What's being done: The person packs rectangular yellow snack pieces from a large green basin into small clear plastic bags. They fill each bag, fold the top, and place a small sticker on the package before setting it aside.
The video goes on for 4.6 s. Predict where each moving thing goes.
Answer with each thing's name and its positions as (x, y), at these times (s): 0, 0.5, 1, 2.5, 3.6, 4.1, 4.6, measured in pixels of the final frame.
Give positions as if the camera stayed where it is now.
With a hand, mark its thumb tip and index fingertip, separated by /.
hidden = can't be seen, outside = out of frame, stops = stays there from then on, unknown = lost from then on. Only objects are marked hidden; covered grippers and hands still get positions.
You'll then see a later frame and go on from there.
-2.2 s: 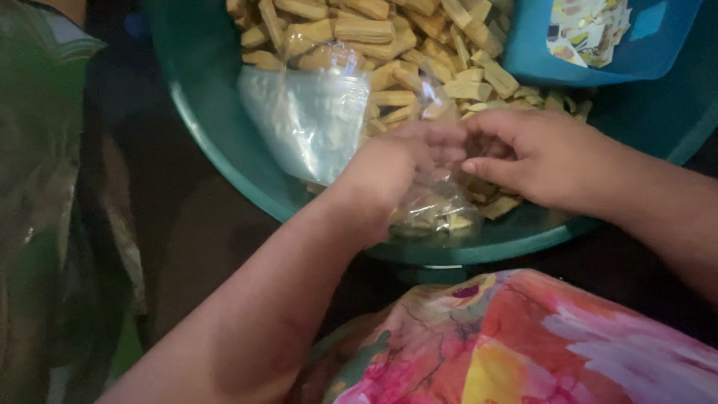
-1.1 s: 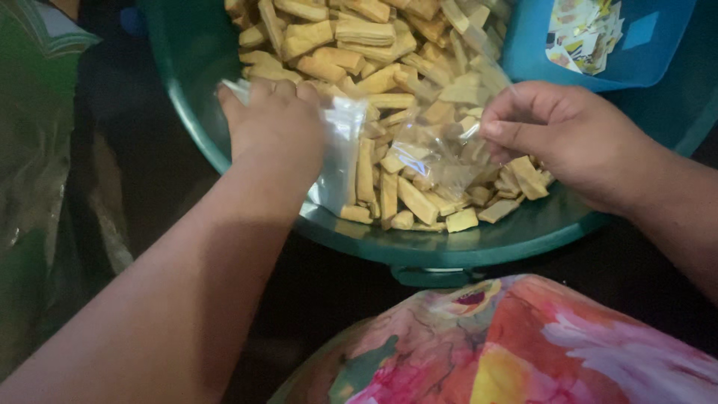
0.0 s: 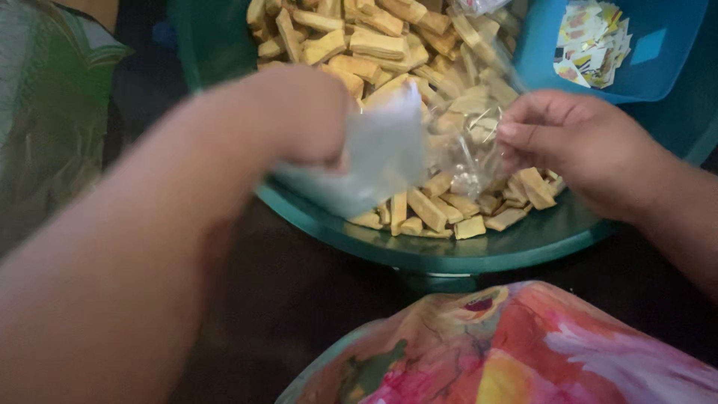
stack of clear plastic bags: (370, 155) (457, 6) hidden hidden hidden hidden hidden
small clear plastic bag: (471, 140) (489, 114) (474, 124) (495, 139) (432, 56) (450, 80) (438, 79)
left hand: (321, 148)/(323, 133) outside/(336, 24) (387, 158)/(299, 121) outside/(421, 45) (433, 65)/(454, 62) (415, 39)/(466, 49) (396, 45)/(435, 48)
right hand: (508, 132)/(498, 137) (516, 125)/(510, 133) (496, 142)/(488, 144) (523, 112)/(503, 111) (483, 174)/(449, 118) (469, 171)/(431, 126) (468, 174)/(442, 132)

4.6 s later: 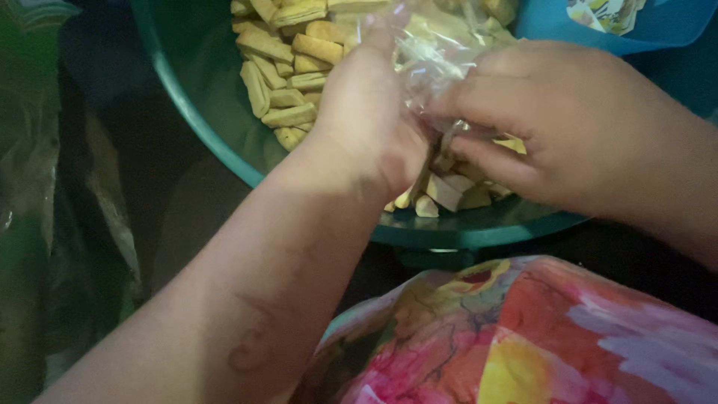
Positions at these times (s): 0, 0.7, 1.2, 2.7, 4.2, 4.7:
small clear plastic bag: (432, 54) (436, 62) (447, 67) (351, 75) (381, 80) (382, 77)
bunch of yellow snack pieces: hidden hidden hidden hidden (534, 124) (525, 87)
left hand: (385, 17)/(427, 20) outside/(423, 11) (430, 35)/(461, 45) (290, 56)/(347, 34) (317, 53)/(379, 39) (322, 50)/(382, 43)
right hand: (465, 156)/(437, 112) (469, 185)/(412, 94) (457, 195)/(424, 123) (481, 173)/(439, 128) (528, 158)/(504, 126) (516, 107)/(511, 78)

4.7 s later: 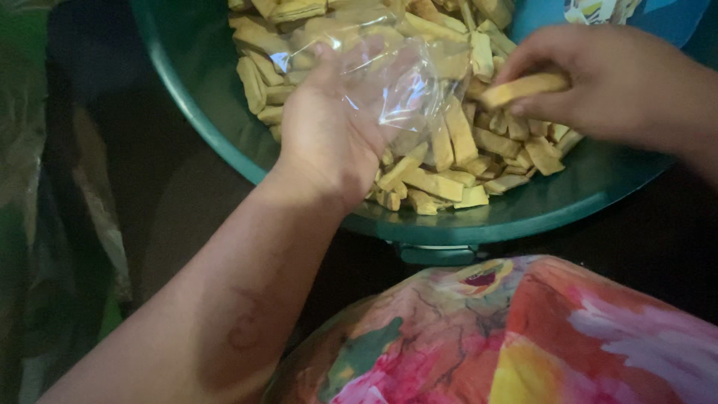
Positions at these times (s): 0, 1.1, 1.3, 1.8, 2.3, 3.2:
small clear plastic bag: (384, 76) (384, 97) stops
bunch of yellow snack pieces: (525, 89) (513, 89) (506, 110) (527, 83) (499, 85) (536, 105)
left hand: (324, 47)/(384, 42) (338, 71)/(368, 67) (337, 69)/(363, 65) (322, 67)/(372, 67) (328, 63)/(374, 65) (330, 62)/(376, 66)
right hand: (516, 108)/(511, 80) (504, 120)/(506, 102) (514, 141)/(524, 113) (527, 91)/(540, 87) (494, 110)/(506, 86) (549, 115)/(526, 79)

